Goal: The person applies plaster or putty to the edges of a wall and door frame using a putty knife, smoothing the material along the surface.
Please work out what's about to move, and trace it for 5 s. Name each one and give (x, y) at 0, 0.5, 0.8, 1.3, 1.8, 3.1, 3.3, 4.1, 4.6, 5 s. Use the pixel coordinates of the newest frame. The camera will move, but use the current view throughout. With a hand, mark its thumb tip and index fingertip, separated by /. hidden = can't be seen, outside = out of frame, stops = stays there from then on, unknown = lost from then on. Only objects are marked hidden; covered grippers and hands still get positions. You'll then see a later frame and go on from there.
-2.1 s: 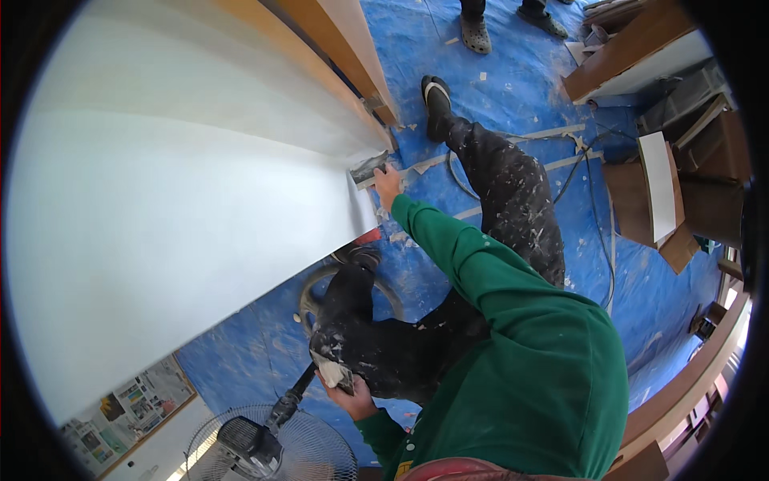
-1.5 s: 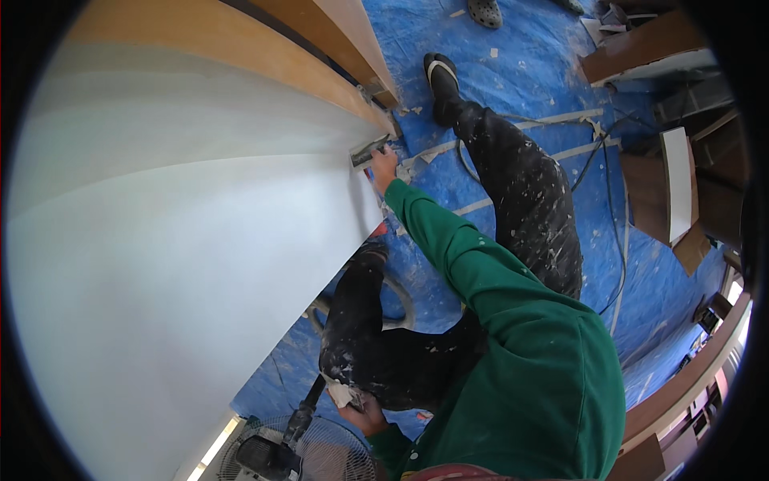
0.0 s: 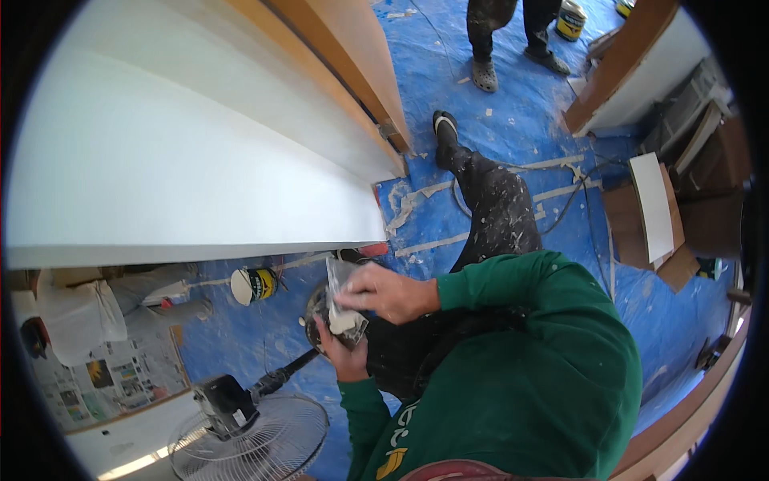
wide metal putty scraper: (340, 284) (399, 193) (389, 191) (379, 179) (349, 155) (385, 293) (381, 238) (394, 244) (448, 293) (410, 275)
metal scraper loaded with putty: (346, 325) (316, 338) (322, 360) (320, 371) (321, 352) (368, 293) (375, 284) (352, 262) (398, 294) (393, 304)
left hand: (316, 318)/(331, 301) (293, 343)/(303, 326) (335, 366)/(305, 354) (329, 373)/(307, 361) (304, 359)/(310, 344) (340, 290)/(362, 269) (333, 286)/(353, 260) (341, 289)/(358, 277) (350, 290)/(377, 265) (352, 301)/(379, 273)
right hand: (372, 300)/(337, 299) (396, 198)/(388, 190) (397, 189)/(394, 184) (380, 177)/(380, 171) (354, 149)/(352, 146) (426, 298)/(386, 307) (420, 250)/(382, 253) (407, 216)/(392, 222) (476, 296)/(450, 302) (454, 287)/(412, 302)

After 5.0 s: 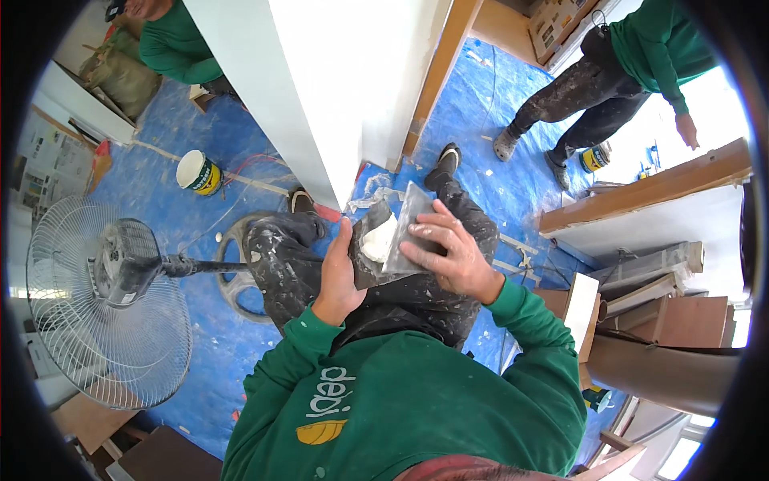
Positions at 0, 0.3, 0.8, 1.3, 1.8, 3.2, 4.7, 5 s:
wide metal putty scraper: (411, 228) (418, 204) (429, 196) (398, 246) (412, 200) (425, 223) (397, 207) (386, 192)
metal scraper loaded with putty: (375, 245) (360, 244) (351, 228) (367, 218) (354, 238) (348, 223) (313, 248) (279, 279)
left hand: (344, 219)/(378, 214) (321, 227)/(349, 222) (312, 215)/(336, 203) (325, 200)/(353, 194) (373, 247)/(359, 256) (322, 208)/(335, 211) (278, 233)/(299, 241) (245, 273)/(268, 280)
right hand: (434, 262)/(404, 249) (439, 229)/(422, 207) (461, 204)/(451, 183) (408, 252)/(397, 228) (438, 182)/(431, 186) (427, 225)/(436, 216) (396, 203)/(399, 193) (387, 198)/(386, 190)

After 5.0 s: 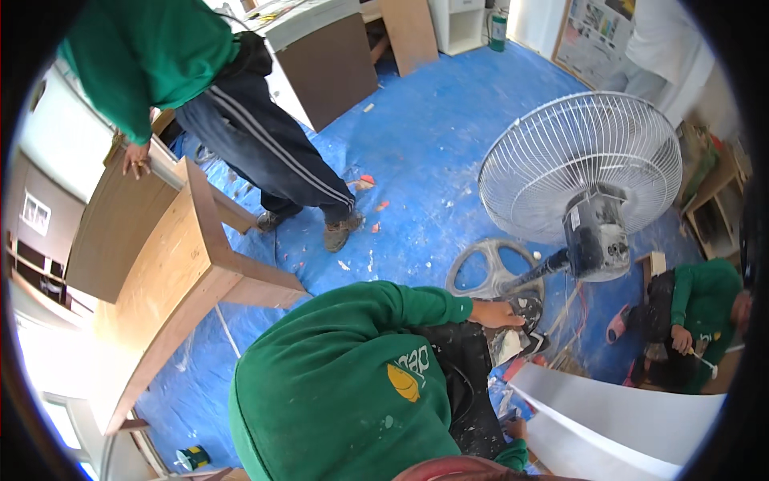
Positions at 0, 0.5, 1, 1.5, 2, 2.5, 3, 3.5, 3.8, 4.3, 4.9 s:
wide metal putty scraper: (507, 421) (501, 421) (496, 422) (489, 422) (489, 475) (526, 448) outside (516, 467) outside (523, 455) (493, 460)
metal scraper loaded with putty: (506, 345) (514, 347) (504, 360) (502, 372) (547, 402) (553, 419) (512, 440) (508, 439) (531, 419) (546, 427) (512, 375)
left hand: (526, 322)/(507, 330) (529, 327)/(514, 330) (526, 340)/(507, 338) (520, 352)/(500, 353) (561, 371)/(562, 386) (545, 408)/(551, 400) (541, 418)/(530, 436) (538, 419)/(526, 438) (554, 392)/(548, 409) (533, 420)/(555, 419) (529, 362)/(526, 371)
right hand: (502, 421)/(508, 420) (492, 412)/(498, 413) (494, 415)/(502, 411) (494, 424)/(499, 424) outside/(497, 477) (526, 467)/(530, 458) outside (487, 476)/(512, 465) outside (535, 471)/(538, 451) (492, 474)/(496, 465)

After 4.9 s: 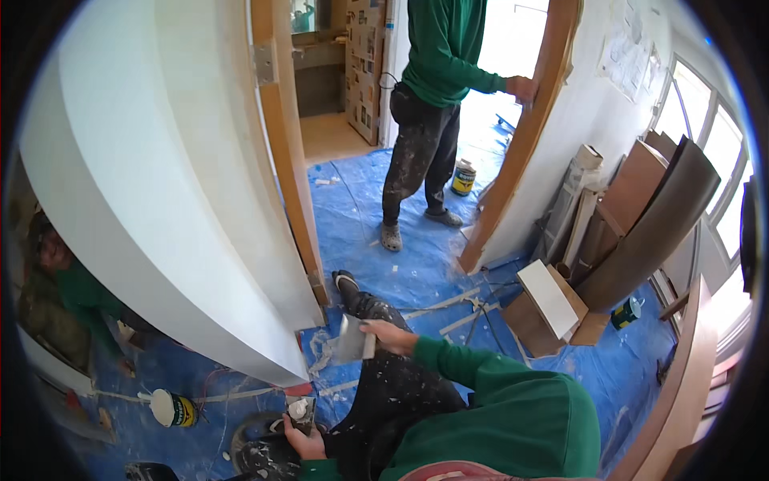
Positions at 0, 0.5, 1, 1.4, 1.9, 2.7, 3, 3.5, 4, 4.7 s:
wide metal putty scraper: (353, 340) (353, 346) (314, 347) (317, 350) (308, 344) (307, 340) (304, 341) (306, 335) (311, 333) (306, 341)
metal scraper loaded with putty: (302, 412) (298, 412) (260, 462) outside outside outside outside outside outside outside
left hand: (280, 415)/(287, 406) (277, 418)/(284, 408) (239, 468)/(243, 456) outside outside outside outside outside outside/(232, 479) outside
right hand: (360, 327)/(353, 330) (359, 338)/(352, 336) (319, 342)/(315, 339) (320, 349)/(319, 348) (315, 342)/(312, 342) (313, 341)/(312, 341) (314, 341)/(312, 344) (311, 331)/(311, 328) (313, 335)/(316, 333) (312, 338)/(312, 338)

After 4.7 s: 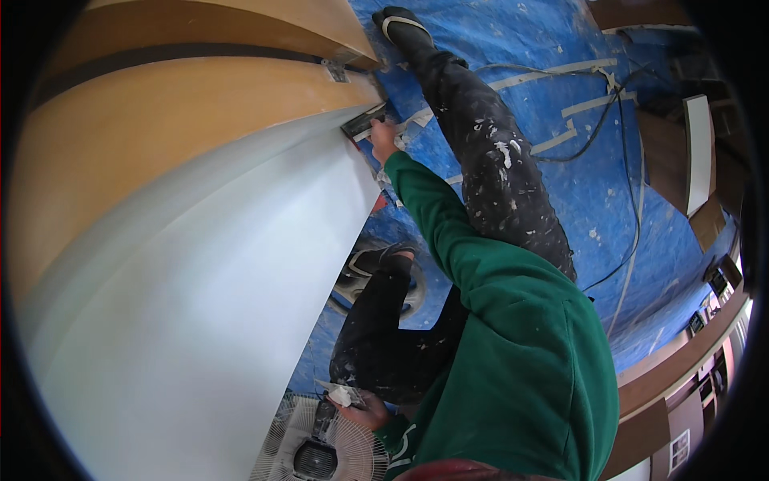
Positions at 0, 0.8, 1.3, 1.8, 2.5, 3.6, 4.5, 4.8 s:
wide metal putty scraper: (364, 123) (367, 119) (368, 120) (352, 116) (359, 327) (367, 123) stops
metal scraper loaded with putty: (342, 394) (340, 394) (343, 397) (336, 386) (361, 334) (350, 378) stops
left hand: (348, 393)/(330, 388) (353, 392)/(326, 390) (354, 393)/(328, 391) (338, 386)/(323, 379) (329, 338)/(339, 324) (330, 386)/(336, 368) stops
right hand: (372, 118)/(373, 114) (374, 123)/(376, 115) (373, 116)/(378, 111) (355, 115)/(364, 104) (408, 324)/(362, 342) (376, 119)/(372, 116) (373, 129)/(372, 124) (373, 122)/(372, 119)

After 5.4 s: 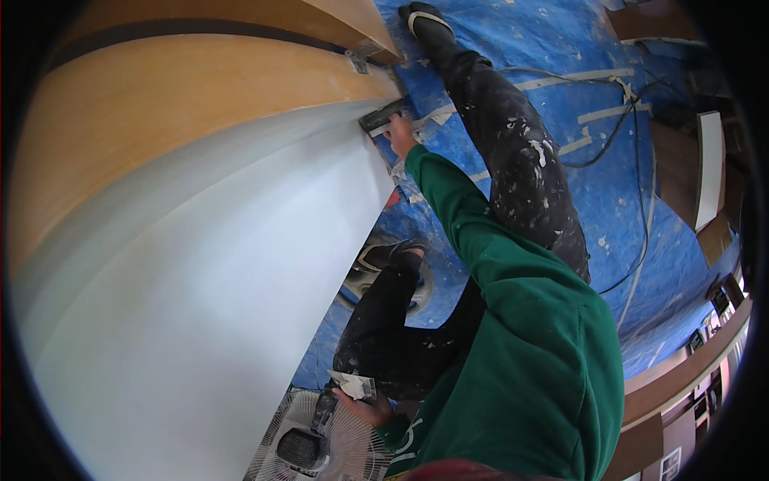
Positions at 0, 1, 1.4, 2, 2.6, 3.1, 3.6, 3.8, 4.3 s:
wide metal putty scraper: (383, 118) (411, 143) (425, 415) (414, 310) hidden hidden hidden hidden hidden
metal scraper loaded with putty: (354, 385) (357, 356) (414, 381) (372, 407) (391, 302) outside hidden outside outside
left hand: (334, 392)/(343, 371) (339, 369)/(338, 349) (365, 385)/(380, 372) (338, 421)/(342, 402) (331, 310)/(361, 283) outside unknown
right hand: (390, 114)/(390, 113) (419, 137)/(414, 132) (485, 402)/(429, 427) (460, 297)/(420, 310) (443, 222)/(425, 221) (541, 235)/(531, 213) (677, 235)/(675, 212) (701, 250)/(699, 229) (637, 321)/(640, 306)

